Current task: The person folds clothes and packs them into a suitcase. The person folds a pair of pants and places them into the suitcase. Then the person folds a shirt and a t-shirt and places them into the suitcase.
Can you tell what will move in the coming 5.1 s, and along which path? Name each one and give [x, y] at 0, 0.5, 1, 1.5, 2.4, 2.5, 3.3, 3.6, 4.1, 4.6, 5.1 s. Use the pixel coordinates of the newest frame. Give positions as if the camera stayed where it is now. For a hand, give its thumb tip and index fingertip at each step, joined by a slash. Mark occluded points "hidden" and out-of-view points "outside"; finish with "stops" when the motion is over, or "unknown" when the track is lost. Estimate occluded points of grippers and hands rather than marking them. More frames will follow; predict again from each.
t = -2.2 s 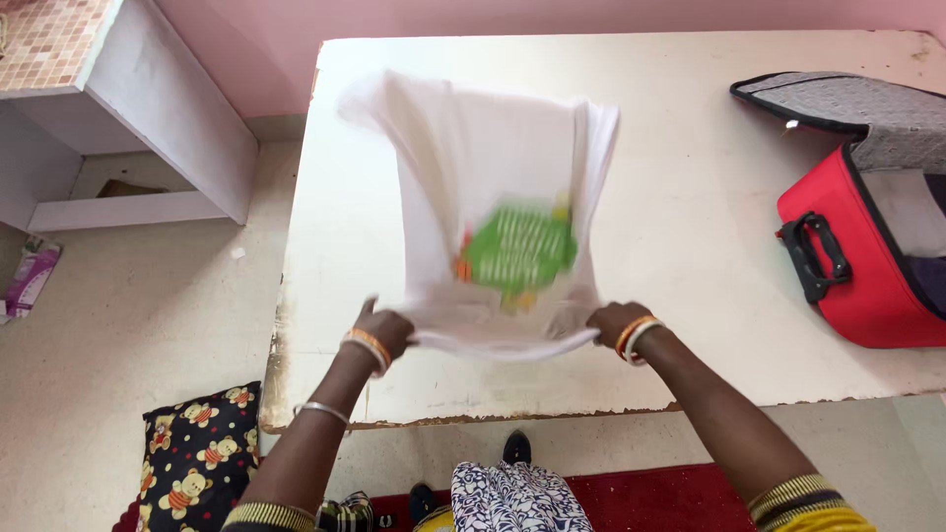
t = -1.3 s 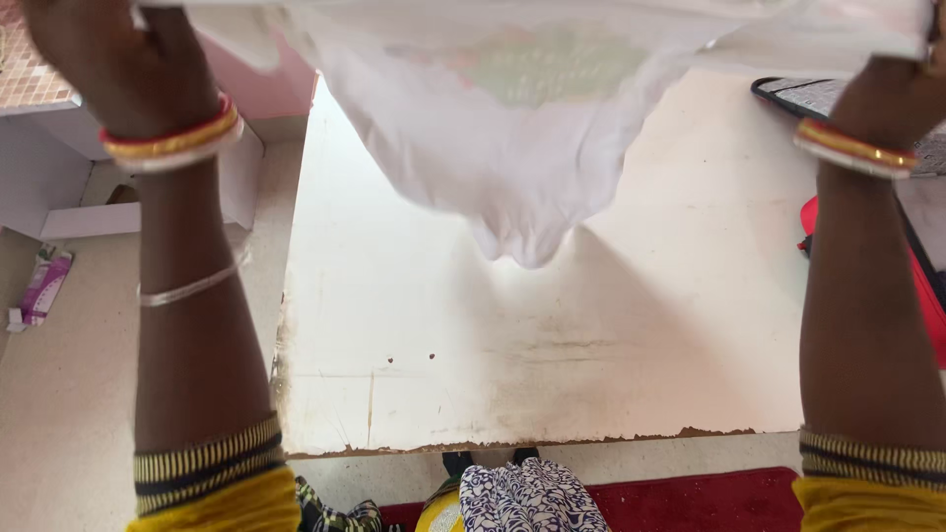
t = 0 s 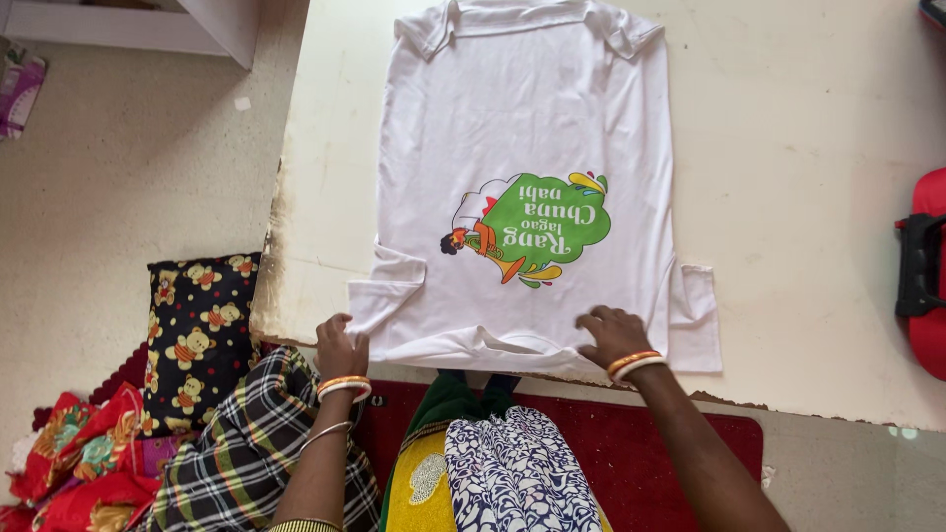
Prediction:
white t-shirt with green print: [525, 189] [518, 195] [495, 189] [496, 191] [524, 197] [509, 200] [516, 185] [531, 189] [501, 188] [490, 191] [496, 170]
left hand: [363, 336]/[349, 323] [364, 329]/[351, 323] [352, 312]/[347, 294] [382, 330]/[379, 306] [474, 336]/[470, 286] [501, 347]/[512, 298] [688, 306]/[651, 286] [613, 274]/[609, 271] [513, 260]/[509, 246] [469, 278]/[485, 253] [479, 279]/[493, 259]
right hand: [580, 356]/[578, 328] [439, 360]/[435, 316] [396, 325]/[404, 317] [404, 271]/[409, 231] [534, 319]/[546, 312] [603, 327]/[615, 321] [659, 346]/[676, 346] [604, 333]/[621, 328] [510, 341]/[505, 325] [501, 304]/[502, 286] [492, 302]/[491, 291]

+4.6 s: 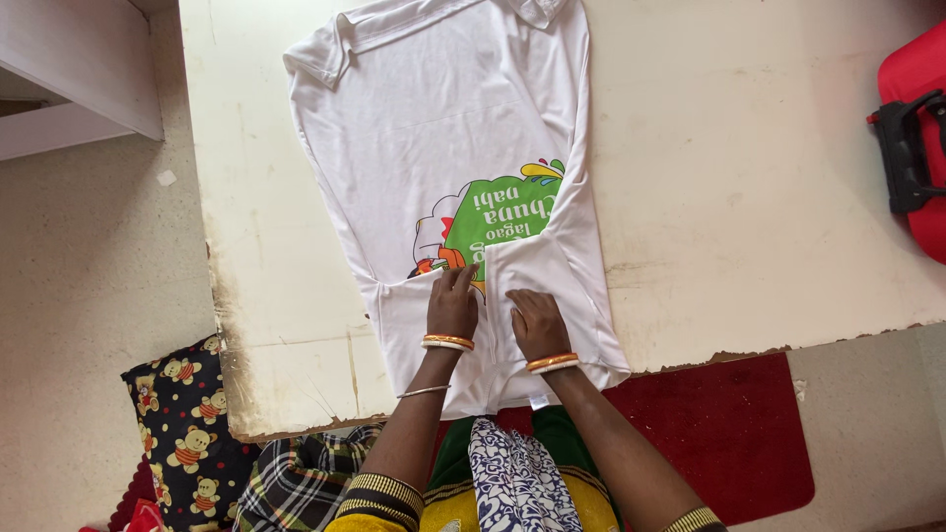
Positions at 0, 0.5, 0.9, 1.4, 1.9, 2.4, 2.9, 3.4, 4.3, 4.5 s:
white t-shirt with green print: [461, 195] [460, 170] [468, 195] [466, 152] [454, 127] [449, 111] [453, 125] [458, 129] [440, 103] [441, 103]
left hand: [469, 292]/[477, 262] [480, 292]/[488, 268] [391, 138]/[368, 110] [309, 54]/[306, 47] outside outside [361, 8]/outside [394, 40]/[388, 32] outside outside
right hand: [512, 311]/[506, 292] [501, 311]/[496, 301] [505, 104]/[504, 89] outside outside outside [456, 33]/[449, 9] [473, 4]/outside outside [444, 11]/outside

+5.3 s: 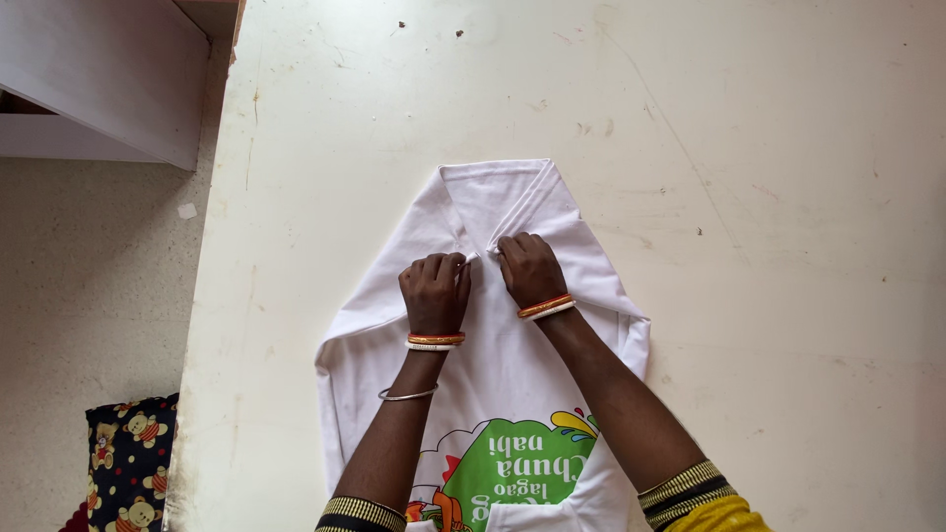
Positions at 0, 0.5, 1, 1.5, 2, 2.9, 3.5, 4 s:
white t-shirt with green print: [485, 387] [484, 383] [497, 381] [480, 441] [465, 487] [479, 461] [474, 495] [484, 504]
left hand: [471, 268]/[465, 263] [471, 279]/[464, 256] [440, 202]/[427, 187] [426, 298]/[435, 282] [413, 431]/[425, 407] [379, 310]/[378, 282] [431, 530]/[440, 502] outside
right hand: [499, 256]/[502, 247] [505, 265]/[511, 249] [530, 199]/[532, 181] [548, 295]/[551, 283] [530, 425]/[516, 412] [574, 307]/[573, 292] [509, 529]/[513, 500] outside

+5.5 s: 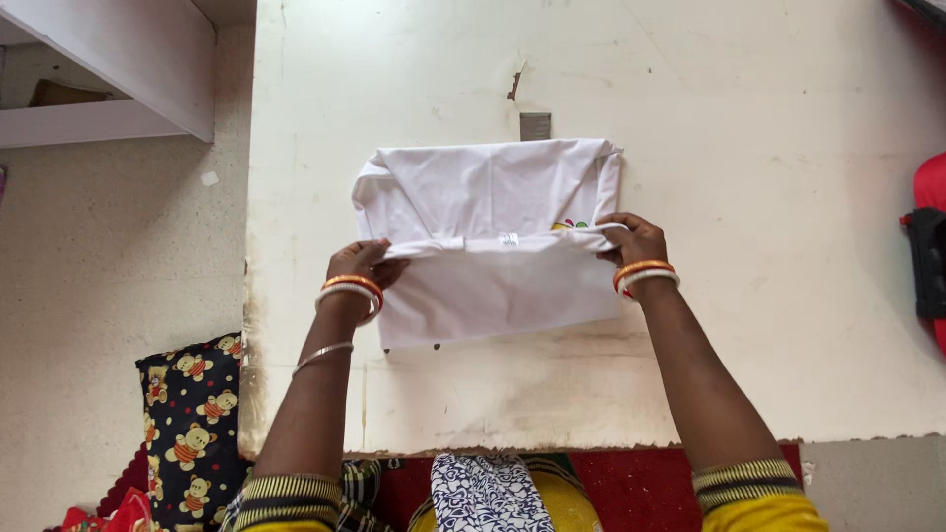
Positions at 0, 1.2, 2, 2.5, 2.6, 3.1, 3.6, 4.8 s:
white t-shirt with green print: [495, 248] [486, 220] [488, 234] [462, 248] [481, 239] [525, 211] [547, 225] [546, 263]
left hand: [384, 243]/[387, 248] [402, 219]/[344, 194] [396, 315]/[373, 287] [367, 320]/[354, 291] [399, 309]/[387, 276] [563, 289]/[576, 259] [579, 322]/[586, 284] [516, 343]/[498, 354]
right hand: [607, 231]/[601, 224] [476, 165]/[490, 143] [395, 190]/[367, 149] [408, 188]/[390, 176] [434, 171]/[415, 157] [585, 166]/[564, 159] [628, 188]/[605, 180] [586, 259]/[603, 222]

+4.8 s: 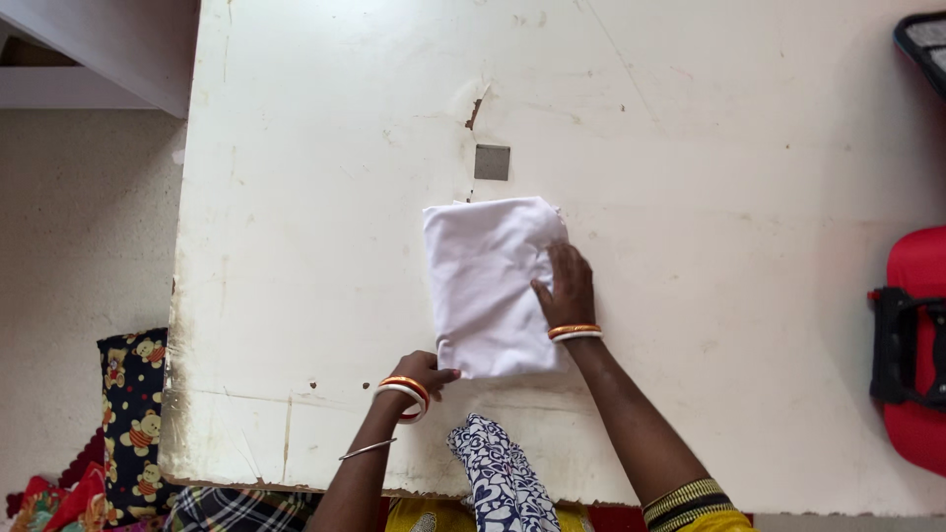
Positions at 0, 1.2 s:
white t-shirt with green print: [492, 287] [612, 418]
left hand: [457, 368]/[440, 377] [603, 366]/[619, 361]
right hand: [533, 285]/[552, 249] [673, 461]/[668, 445]

